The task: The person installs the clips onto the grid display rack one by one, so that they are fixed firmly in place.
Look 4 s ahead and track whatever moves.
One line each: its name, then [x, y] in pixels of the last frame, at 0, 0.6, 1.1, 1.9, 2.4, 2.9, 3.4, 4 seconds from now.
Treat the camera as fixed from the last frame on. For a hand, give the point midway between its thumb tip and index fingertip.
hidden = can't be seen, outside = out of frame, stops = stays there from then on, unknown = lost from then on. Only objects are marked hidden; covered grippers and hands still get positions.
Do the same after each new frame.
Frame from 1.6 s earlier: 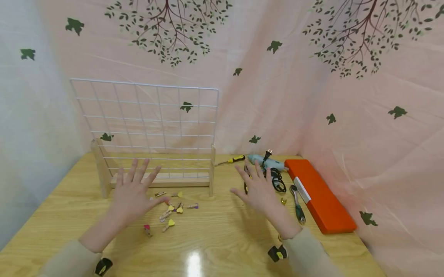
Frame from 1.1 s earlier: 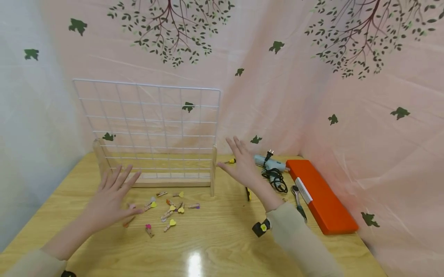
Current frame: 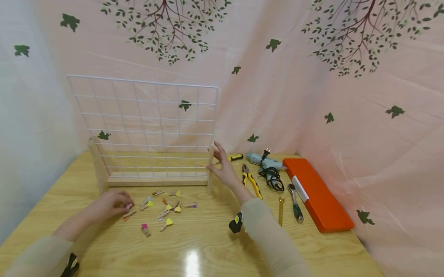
light pink heart clip: [128, 206] [123, 192] [85, 146] [86, 134] stops
left hand: [132, 207] [127, 192] [83, 144] [79, 133] [81, 133] [86, 133] [114, 154] [133, 214]

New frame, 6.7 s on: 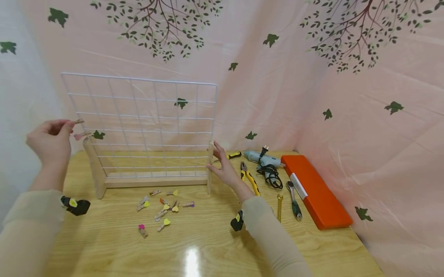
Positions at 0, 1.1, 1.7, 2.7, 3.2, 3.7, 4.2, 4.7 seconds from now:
yellow heart clip: [144, 205] [144, 205] [144, 205] [142, 198] [109, 160] [63, 107] [70, 104] [68, 105]
left hand: [73, 120] [73, 119] [134, 181] [145, 197] [113, 151] [56, 105] [63, 101] [94, 130]

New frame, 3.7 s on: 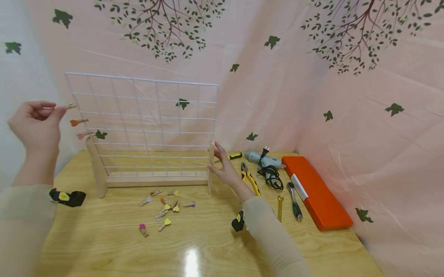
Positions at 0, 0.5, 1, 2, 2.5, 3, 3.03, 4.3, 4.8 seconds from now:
magenta heart clip: [144, 229] [144, 229] [144, 229] [144, 231] [143, 220] [116, 161] [113, 157] [67, 88] [65, 88]
left hand: [60, 104] [67, 101] [96, 130] [147, 225] [146, 217] [118, 160] [114, 155] [54, 83] [65, 87]

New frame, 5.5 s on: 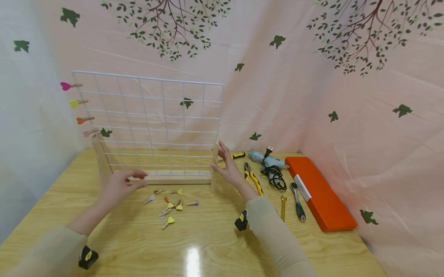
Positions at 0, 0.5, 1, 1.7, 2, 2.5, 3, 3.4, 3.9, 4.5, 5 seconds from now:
pale blue heart clip: [151, 199] [152, 199] [149, 191] [117, 121] [91, 83] [83, 66] [89, 68] stops
left hand: [148, 179] [156, 197] [155, 192] [117, 115] [88, 73] [78, 52] [85, 58] [90, 63] [152, 154] [162, 191] [161, 193]

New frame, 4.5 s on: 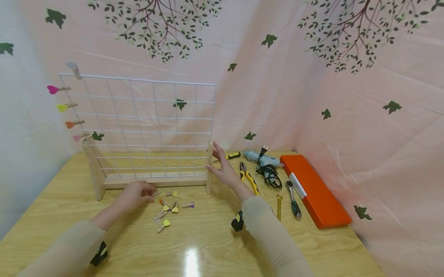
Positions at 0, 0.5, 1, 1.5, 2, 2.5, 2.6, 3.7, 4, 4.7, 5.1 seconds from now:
orange heart clip: [155, 194] [155, 197] [150, 174] [111, 113] [96, 70] stops
pale blue heart clip: [160, 217] [160, 217] [160, 217] [160, 217] [160, 217] [160, 217] [160, 217] [160, 217] [157, 216] [159, 201] [145, 155]
left hand: [157, 194] [155, 196] [152, 172] [111, 105] [94, 57] [101, 65] [101, 64] [161, 203] [161, 219] [158, 200] [148, 154]

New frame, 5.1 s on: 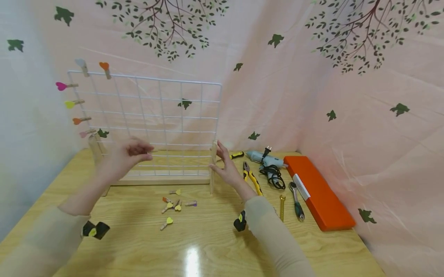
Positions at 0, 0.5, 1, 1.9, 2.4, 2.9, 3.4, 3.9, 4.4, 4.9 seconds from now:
pale blue heart clip: [151, 154] [129, 84] [126, 70] [126, 72] [126, 72] [126, 72] [126, 72] [126, 72] hidden hidden
yellow heart clip: [168, 206] [168, 206] [168, 206] [168, 206] [168, 206] [170, 206] [166, 194] [159, 122] [153, 71] [153, 77]
left hand: [154, 154] [129, 76] [128, 60] [139, 81] [170, 182] [174, 208] [170, 196] [162, 120] [154, 62] [156, 70]

